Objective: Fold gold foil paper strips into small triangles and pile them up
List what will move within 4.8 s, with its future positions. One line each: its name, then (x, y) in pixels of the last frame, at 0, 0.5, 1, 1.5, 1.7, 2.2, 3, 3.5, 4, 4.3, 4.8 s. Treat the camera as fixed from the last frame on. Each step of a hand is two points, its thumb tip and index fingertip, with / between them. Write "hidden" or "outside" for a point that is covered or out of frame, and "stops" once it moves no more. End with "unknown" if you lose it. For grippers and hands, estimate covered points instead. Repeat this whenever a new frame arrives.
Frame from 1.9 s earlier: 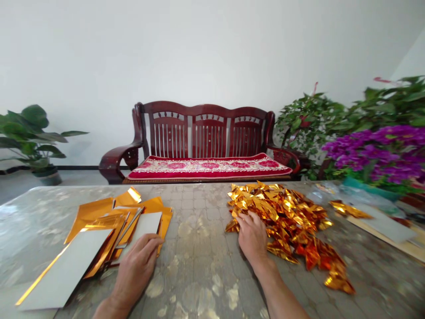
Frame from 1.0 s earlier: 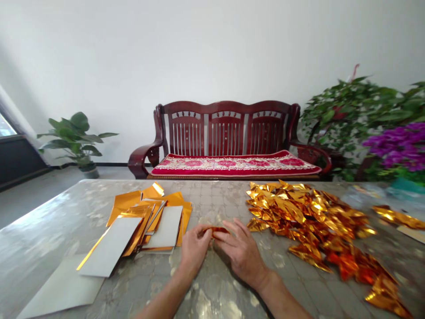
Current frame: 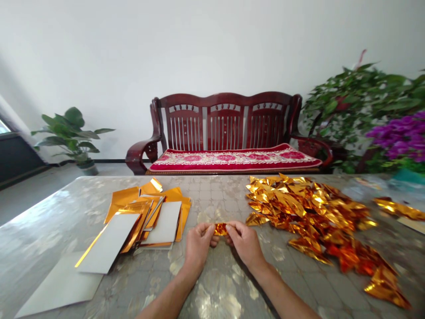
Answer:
folded gold foil triangle: (220, 229) (221, 232) (221, 232) (222, 233) (227, 225) (274, 201) hidden hidden hidden hidden hidden
gold foil sheet with white back: (109, 242) (109, 242) (109, 242) (109, 242) (109, 242) (109, 242) (109, 242) (109, 242) (118, 239) (120, 238) (168, 232)
left hand: (217, 224)/(218, 231) (217, 225)/(219, 231) (218, 226)/(220, 230) (219, 226)/(220, 230) (218, 226)/(212, 217) (218, 231)/(216, 224) (215, 231)/(216, 224) (140, 209)/(144, 205) (116, 235)/(117, 232) (114, 230)/(115, 237) (163, 229)/(163, 234)
right hand: (227, 225)/(223, 228) (229, 226)/(222, 227) (229, 227)/(222, 227) (229, 227)/(222, 225) (238, 222)/(231, 215) (277, 206)/(280, 199) (321, 208)/(338, 201) (256, 212)/(254, 206) (248, 215)/(244, 211) (248, 216)/(244, 212) (238, 225)/(234, 209)

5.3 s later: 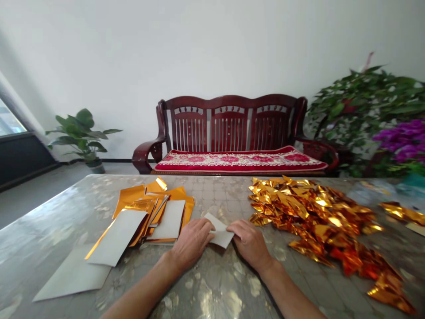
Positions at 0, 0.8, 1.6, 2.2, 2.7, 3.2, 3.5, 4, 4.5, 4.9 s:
gold foil sheet with white back: (218, 230) (220, 221) (220, 223) (219, 223) (219, 223) (219, 223) (219, 223) (219, 222) (212, 223) (208, 231)
left hand: (213, 234)/(214, 233) (215, 236)/(215, 242) (210, 232)/(206, 239) (209, 233)/(205, 239) (207, 234)/(204, 239) (208, 233)/(203, 239) (208, 233)/(203, 238) (212, 235)/(217, 234) (215, 249)/(221, 247) (221, 260)/(223, 260)
right hand: (232, 230)/(226, 232) (228, 236)/(226, 239) (233, 233)/(234, 240) (234, 234)/(234, 239) (234, 234)/(235, 239) (234, 235)/(235, 239) (234, 234)/(234, 238) (232, 232)/(234, 234) (227, 232)/(232, 225) (233, 225)/(234, 225)

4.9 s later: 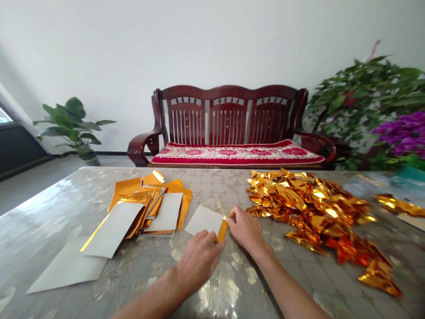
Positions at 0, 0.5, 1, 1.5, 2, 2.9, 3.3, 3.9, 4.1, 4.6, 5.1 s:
gold foil sheet with white back: (207, 222) (207, 229) (211, 254) (208, 249) (222, 211) (218, 215) stops
left hand: (219, 250)/(221, 250) (220, 252)/(230, 252) (210, 230)/(212, 218) (207, 224)/(205, 227) (208, 222)/(214, 219) (208, 227)/(208, 233) (205, 223)/(204, 230) (206, 221)/(203, 227) (206, 221)/(202, 226) (207, 221)/(202, 225) (207, 223)/(203, 221)
right hand: (231, 217)/(232, 217) (227, 228)/(230, 224) (220, 236)/(220, 233) (221, 235)/(222, 233) (230, 222)/(225, 224) (226, 227)/(226, 231) (227, 221)/(227, 227) (227, 221)/(227, 225) stops

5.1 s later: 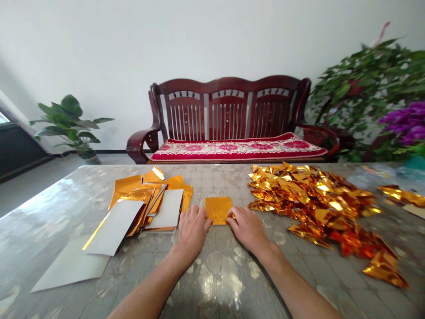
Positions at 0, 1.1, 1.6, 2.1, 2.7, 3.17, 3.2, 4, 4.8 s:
left hand: (209, 219)/(204, 217) (210, 240)/(215, 236) (211, 240)/(216, 234) (219, 249)/(227, 242) (221, 234)/(229, 222) (212, 220)/(215, 221) (212, 220)/(214, 221) (210, 221)/(210, 226) (208, 217)/(204, 224)
right hand: (229, 218)/(230, 219) (235, 217)/(234, 208) (235, 213)/(239, 216) (229, 214)/(233, 218) (231, 213)/(229, 214) (227, 220)/(222, 218) (226, 220)/(223, 218) (229, 220)/(229, 223) (229, 217)/(229, 216)

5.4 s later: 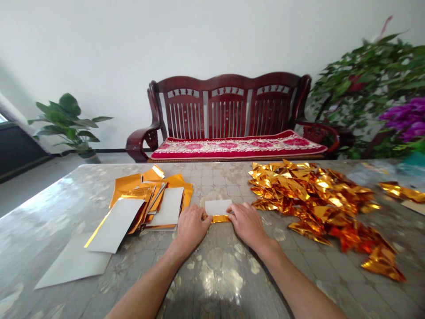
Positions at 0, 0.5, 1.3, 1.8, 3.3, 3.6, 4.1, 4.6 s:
gold foil sheet with white back: (218, 210) (219, 210) (218, 210) (222, 209) (215, 224) (221, 221) stops
left hand: (209, 216)/(204, 221) (210, 218)/(215, 213) (213, 234)/(217, 229) (213, 227)/(213, 216) (203, 223)/(212, 229) (209, 230)/(221, 227) (218, 237)/(216, 223) (218, 238)/(216, 225)
right hand: (230, 214)/(228, 213) (230, 215)/(229, 212) (232, 215)/(229, 204) (233, 217)/(227, 221) (228, 224)/(220, 223) (231, 223)/(225, 223) (229, 230)/(225, 223) (229, 224)/(228, 224)

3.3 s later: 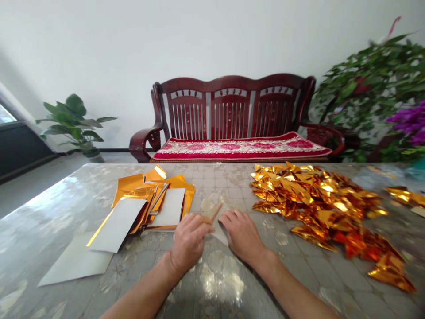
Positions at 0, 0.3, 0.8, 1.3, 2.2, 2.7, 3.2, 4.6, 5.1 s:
gold foil sheet with white back: (216, 226) (222, 223) (221, 223) (221, 222) (224, 217) (223, 218) (223, 217) (227, 218) (227, 218)
left hand: (204, 225)/(213, 231) (211, 232)/(222, 229) (219, 240)/(218, 226) (219, 240)/(217, 227) (214, 219)/(213, 223) (213, 217)/(209, 222) (214, 215)/(208, 220) (219, 222)/(223, 223) (221, 230)/(229, 224)
right hand: (229, 227)/(222, 225) (233, 226)/(226, 225) (231, 232)/(226, 225) (231, 226)/(229, 227) (237, 214)/(234, 218) (239, 214)/(237, 218) (239, 214)/(237, 217) (241, 215)/(240, 218) (237, 213)/(239, 217)

